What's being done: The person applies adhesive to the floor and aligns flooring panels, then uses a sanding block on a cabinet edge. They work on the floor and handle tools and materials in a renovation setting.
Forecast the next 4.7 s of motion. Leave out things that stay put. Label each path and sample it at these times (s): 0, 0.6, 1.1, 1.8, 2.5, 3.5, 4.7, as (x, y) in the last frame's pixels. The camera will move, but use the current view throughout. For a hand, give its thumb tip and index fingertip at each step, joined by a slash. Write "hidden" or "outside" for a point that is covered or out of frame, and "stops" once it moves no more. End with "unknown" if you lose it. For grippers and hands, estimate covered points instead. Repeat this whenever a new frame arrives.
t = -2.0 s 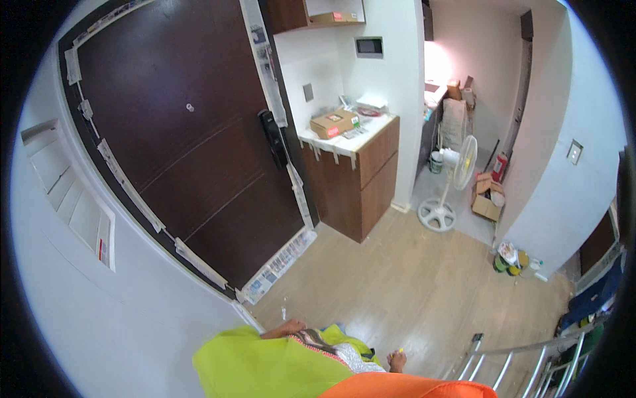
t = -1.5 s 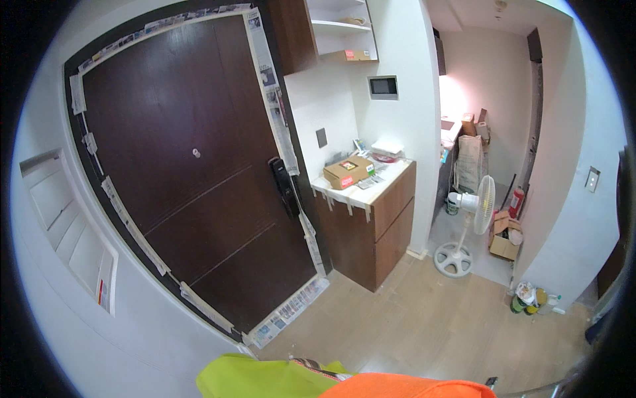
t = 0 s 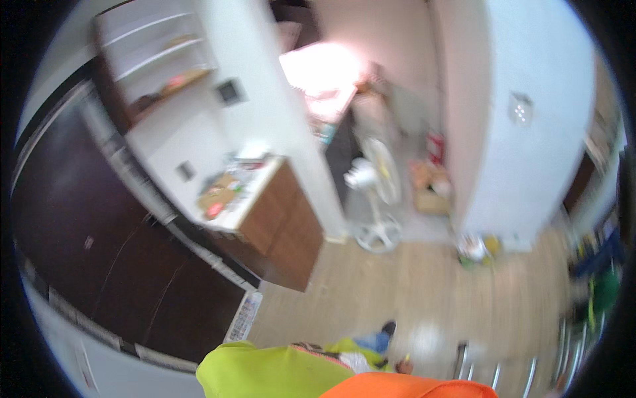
small yellow utility knife: (406, 358) (447, 361) (467, 347) (500, 321) (534, 329) (590, 288) (605, 258)
left hand: (324, 328)/(323, 332) (384, 273)/(385, 276) (383, 299)/(382, 302) (470, 256)/(468, 259) (517, 253)/(513, 255) (552, 244)/(548, 247) (579, 221)/(575, 224)
right hand: (395, 360)/(397, 362) (443, 360)/(443, 359) (462, 345)/(462, 346) (502, 323)/(498, 327) (532, 326)/(530, 328) (587, 286)/(587, 287) (605, 257)/(603, 258)

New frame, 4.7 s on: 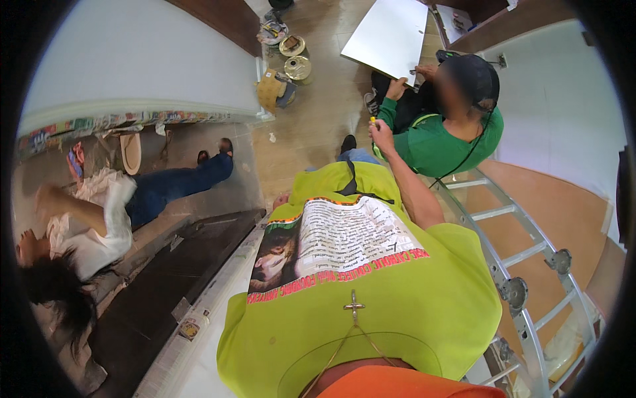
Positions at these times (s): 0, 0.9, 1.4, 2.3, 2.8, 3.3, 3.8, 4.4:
small yellow utility knife: (373, 120) (375, 88) (369, 52) outside outside outside outside outside
left hand: (289, 193)/(291, 196) (263, 115)/(267, 119) (252, 88)/(256, 93) outside outside outside outside outside
right hand: (371, 126)/(370, 124) (371, 90)/(371, 90) (363, 51)/(364, 55) outside outside outside outside outside

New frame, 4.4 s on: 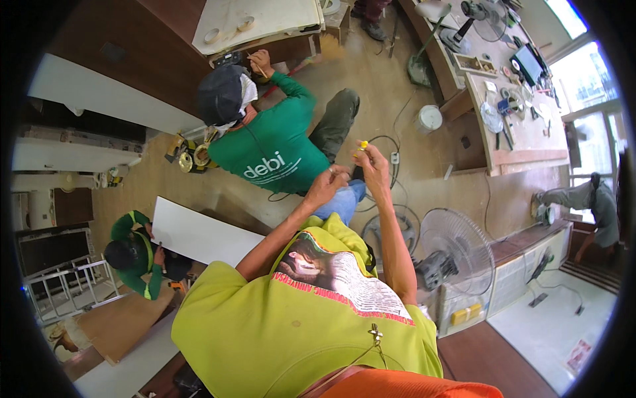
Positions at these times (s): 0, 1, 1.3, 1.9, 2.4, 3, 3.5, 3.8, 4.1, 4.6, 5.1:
small yellow utility knife: (363, 145) (335, 61) (327, 56) (321, 24) (309, 23) (307, 13) outside outside (354, 18) (345, 11) (335, 13)
left hand: (345, 177)/(347, 172) (336, 63)/(338, 66) (330, 59)/(332, 62) (323, 26)/(325, 29) (309, 21)/(312, 25) (309, 12)/(310, 15) outside outside/(344, 3) (358, 17)/(359, 18) (348, 9)/(350, 12) (337, 12)/(340, 14)
right hand: (361, 153)/(358, 145) (345, 53)/(339, 58) (340, 39)/(336, 43) (333, 46)/(330, 52) (322, 43)/(317, 49) (318, 39)/(314, 46) (319, 32)/(316, 39) (322, 30)/(317, 36) (314, 34)/(312, 42) (322, 34)/(319, 38) (322, 33)/(320, 38)

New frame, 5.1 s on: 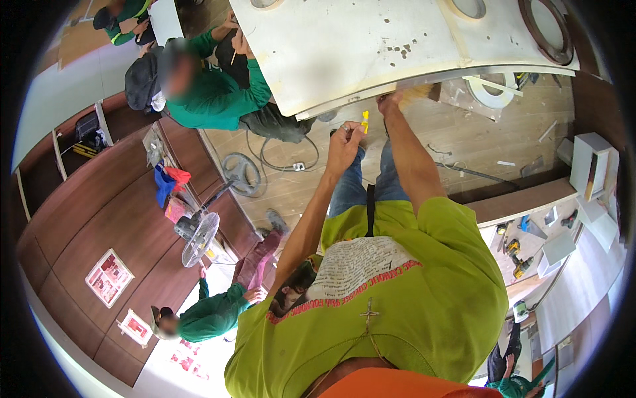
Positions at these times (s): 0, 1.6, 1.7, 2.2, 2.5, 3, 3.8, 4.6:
small yellow utility knife: (365, 121) (376, 125) (381, 113) hidden hidden hidden hidden hidden
brown wooden desk drawer: (383, 93) (394, 115) (394, 110) (391, 109) (380, 101) (388, 82) (362, 63) (362, 63)
left hand: (361, 126)/(363, 130) (369, 130)/(369, 132) (375, 118)/(375, 121) (392, 109)/(390, 98) (364, 143)/(366, 134) (344, 140)/(346, 135) (408, 123)/(406, 117) (484, 135)/(480, 129)
right hand: (401, 81)/(389, 79) (403, 124)/(393, 112) (399, 120)/(390, 112) (400, 120)/(391, 111) (396, 108)/(385, 98) (386, 82)/(377, 81) (457, 149)/(458, 145) (471, 190)/(468, 187)

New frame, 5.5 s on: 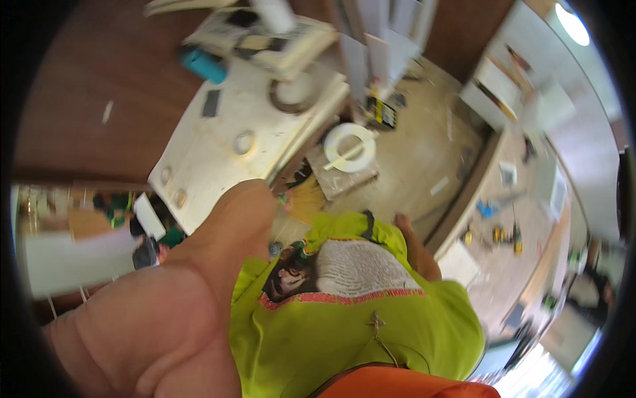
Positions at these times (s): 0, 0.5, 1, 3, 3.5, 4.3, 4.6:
right hand: (390, 218)/(393, 215) (377, 196)/(376, 197) (340, 211)/(341, 213) (342, 225)/(340, 224) (389, 242)/(387, 238) (412, 229)/(409, 228) (450, 173)/(448, 170)

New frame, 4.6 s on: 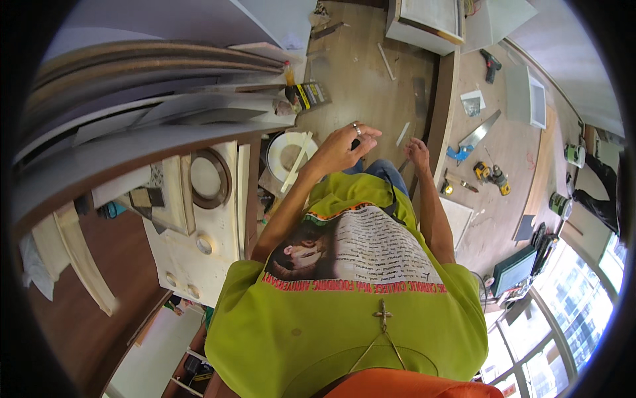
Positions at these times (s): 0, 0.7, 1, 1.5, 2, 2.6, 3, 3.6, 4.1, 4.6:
left hand: (371, 143)/(374, 133) (371, 37)/(369, 33) (385, 9)/(383, 7) outside outside outside outside outside outside outside
right hand: (412, 145)/(409, 140) (418, 99)/(416, 101) (415, 65)/(411, 63) (397, 80)/(396, 80) (345, 62)/(344, 63) (371, 56)/(371, 56) (326, 52)/(328, 53) (325, 39)/(326, 41) (373, 31)/(374, 35) (385, 29)/(388, 31)

